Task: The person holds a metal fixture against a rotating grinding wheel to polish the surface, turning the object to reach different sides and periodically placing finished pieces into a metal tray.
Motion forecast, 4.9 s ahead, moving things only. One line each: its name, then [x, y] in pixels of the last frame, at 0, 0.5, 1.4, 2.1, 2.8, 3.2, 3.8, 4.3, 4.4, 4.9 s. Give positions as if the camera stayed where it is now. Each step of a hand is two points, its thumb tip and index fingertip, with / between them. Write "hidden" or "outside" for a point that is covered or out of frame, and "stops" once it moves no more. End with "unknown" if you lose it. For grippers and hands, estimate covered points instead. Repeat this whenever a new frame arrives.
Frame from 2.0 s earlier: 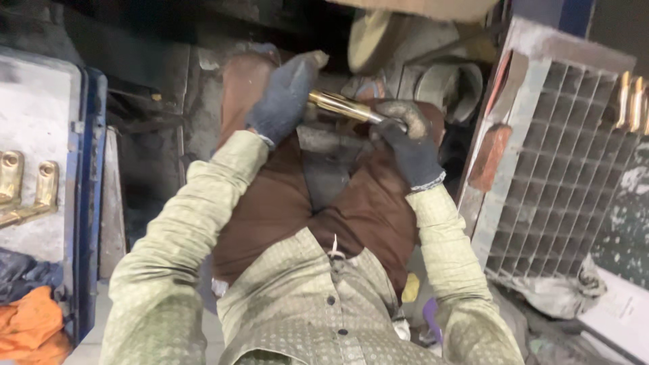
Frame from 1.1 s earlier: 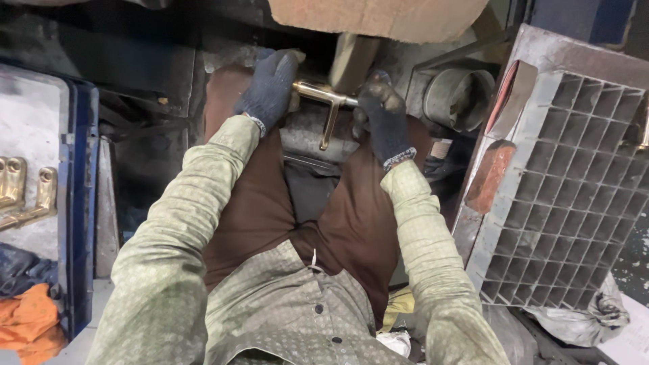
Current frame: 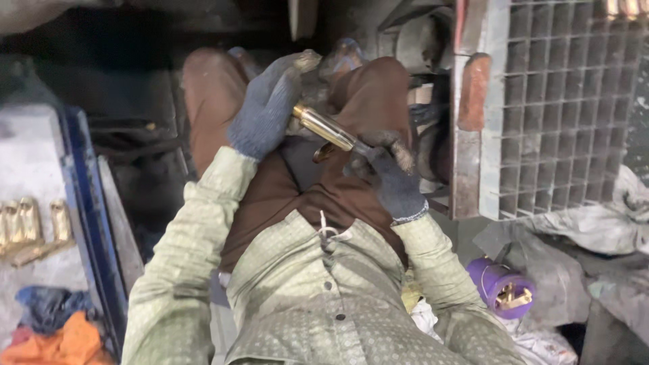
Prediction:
brass lever handle: [324, 128] [596, 42] [574, 38] [576, 33] [599, 4] stops
brass lever handle: [30, 225] [30, 225] [30, 225] [30, 225] [30, 225] [30, 225] [30, 225] [5, 208] outside [332, 137]
short steel rod: [364, 150] [577, 59] [557, 59] [560, 61] [472, 155] [479, 175] hidden hidden hidden [491, 153]
left hand: [293, 76]/[309, 59] [332, 136]/[324, 120] [328, 138]/[317, 122] [330, 135]/[319, 116] [347, 135]/[335, 105] [227, 114]/[188, 78] outside outside outside [306, 143]/[313, 124]
right hand: [375, 149]/[368, 140] [584, 67]/[580, 64] [561, 63]/[561, 61] [576, 66]/[562, 66] [462, 165]/[480, 166] [432, 125]/[441, 122] [433, 118]/[447, 111] [427, 119]/[446, 109] [428, 118]/[450, 106] [321, 155]/[330, 121]

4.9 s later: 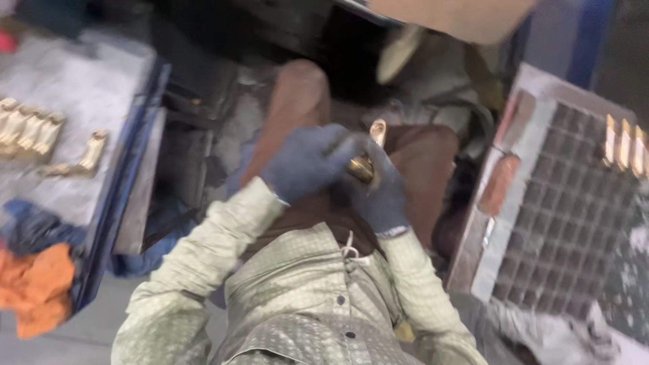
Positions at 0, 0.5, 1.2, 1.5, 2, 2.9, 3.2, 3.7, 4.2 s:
brass lever handle: [367, 160] [434, 154] [403, 165] [416, 133] [414, 121] [406, 183] [409, 174] [420, 110] [416, 96]
left hand: [351, 156]/[361, 142] [363, 154]/[414, 183] [379, 119]/[394, 120] [390, 97]/[398, 101] [384, 92]/[393, 100] [369, 149]/[381, 157] [376, 142]/[386, 147] [386, 88]/[393, 97] [385, 70]/[389, 88]
right hand: [350, 173]/[368, 146] [412, 147]/[409, 143] [390, 172]/[398, 145] [409, 138]/[407, 126] [412, 104]/[409, 102] [391, 185]/[405, 161] [397, 182]/[409, 154] [429, 115]/[436, 107] [422, 100]/[426, 93]

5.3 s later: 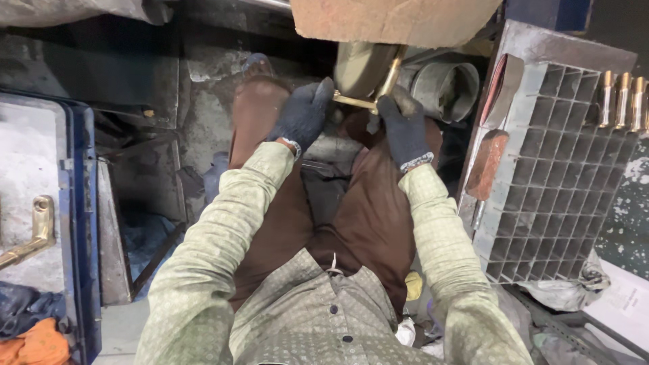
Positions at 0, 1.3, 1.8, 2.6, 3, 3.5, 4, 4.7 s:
brass lever handle: [373, 101] [360, 195] [360, 186] [350, 143] [346, 139] [352, 134] [356, 119] [356, 118]
left hand: [329, 80]/[331, 99] [320, 134]/[339, 144] [336, 136]/[354, 139] [343, 134]/[341, 113] [353, 115]/[354, 99] [342, 85]/[357, 97] [331, 105]/[339, 93] [343, 120]/[343, 92]
right hand: [380, 99]/[376, 104] [354, 208]/[375, 187] [396, 191]/[381, 176] [381, 122]/[372, 126] [378, 131]/[362, 134] [375, 125]/[367, 128] [391, 102]/[374, 112] [386, 99]/[366, 101]

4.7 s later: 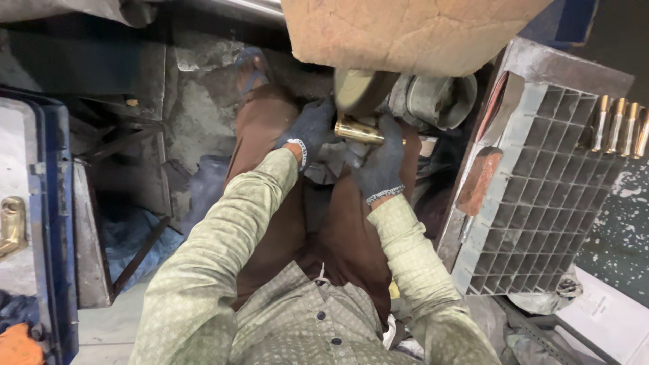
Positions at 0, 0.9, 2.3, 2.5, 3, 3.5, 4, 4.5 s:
brass lever handle: [355, 130] [360, 207] [359, 160] [363, 160] [366, 140] [359, 116] [352, 120] [363, 239]
left hand: [341, 130]/[343, 100] [335, 165]/[346, 153] [333, 106]/[344, 95] [338, 88]/[346, 104] [312, 69]/[343, 78] [307, 57]/[339, 66] [308, 69]/[324, 83] [317, 193]/[345, 175]
right hand: [387, 116]/[367, 116] [398, 190]/[373, 198] [330, 157]/[319, 154] [334, 149]/[325, 152] [310, 143]/[319, 129] [314, 122]/[318, 99] [313, 128]/[315, 98] [318, 235]/[315, 227]

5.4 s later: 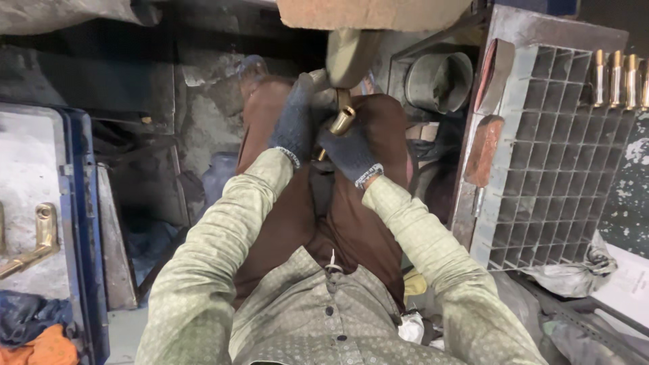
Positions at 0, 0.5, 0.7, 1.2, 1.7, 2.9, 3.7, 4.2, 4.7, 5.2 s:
brass lever handle: [343, 117] [337, 105] [346, 130] [344, 118] [341, 116] [347, 99] [277, 161] [299, 153] [319, 156] [329, 175]
short steel rod: [477, 201] [477, 201] [477, 201] [477, 201] [477, 201] [477, 201] [477, 204] [477, 205] [402, 203] [373, 198]
left hand: [304, 77]/[329, 75] [303, 65]/[321, 65] [301, 76]/[330, 82] [299, 82]/[327, 88] [299, 69]/[326, 75] [283, 81]/[300, 78] [282, 148]/[298, 151] [306, 146]/[329, 151] [314, 148]/[330, 148] [308, 144]/[321, 144]
right hand: [321, 134]/[324, 136] [319, 127]/[324, 122] [326, 155]/[334, 154] [325, 140]/[335, 145] [320, 137]/[325, 134] [335, 112]/[329, 116] [454, 186]/[487, 179] [466, 212]/[477, 221] [426, 211]/[410, 194] [377, 204]/[374, 187]

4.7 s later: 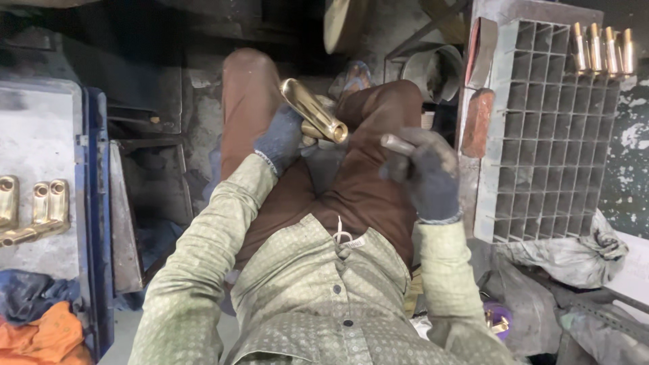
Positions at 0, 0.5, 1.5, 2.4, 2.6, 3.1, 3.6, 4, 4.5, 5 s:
brass lever handle: [316, 114] [327, 120] [348, 58] [353, 63] [355, 109] [365, 68] [361, 64] [352, 68] [350, 66] [344, 64]
short steel rod: [399, 145] [368, 132] [382, 61] [384, 64] [395, 119] [397, 71] [390, 66] [379, 66] [376, 61] [371, 61]
left hand: [311, 105]/[327, 106] [306, 94]/[318, 97] [314, 27]/[322, 24] [315, 32]/[323, 28] [322, 73]/[327, 64] [326, 34]/[324, 21] [322, 38]/[324, 28] [319, 40]/[321, 34] [321, 38]/[321, 33] [313, 33]/[313, 29]
right hand: [422, 146]/[406, 134] [374, 138]/[370, 122] [379, 70]/[375, 62] [393, 62]/[383, 68] [390, 123]/[393, 114] [390, 77]/[390, 64] [382, 75]/[387, 71] [381, 73]/[380, 68] [385, 60]/[388, 67] [383, 52]/[382, 65]

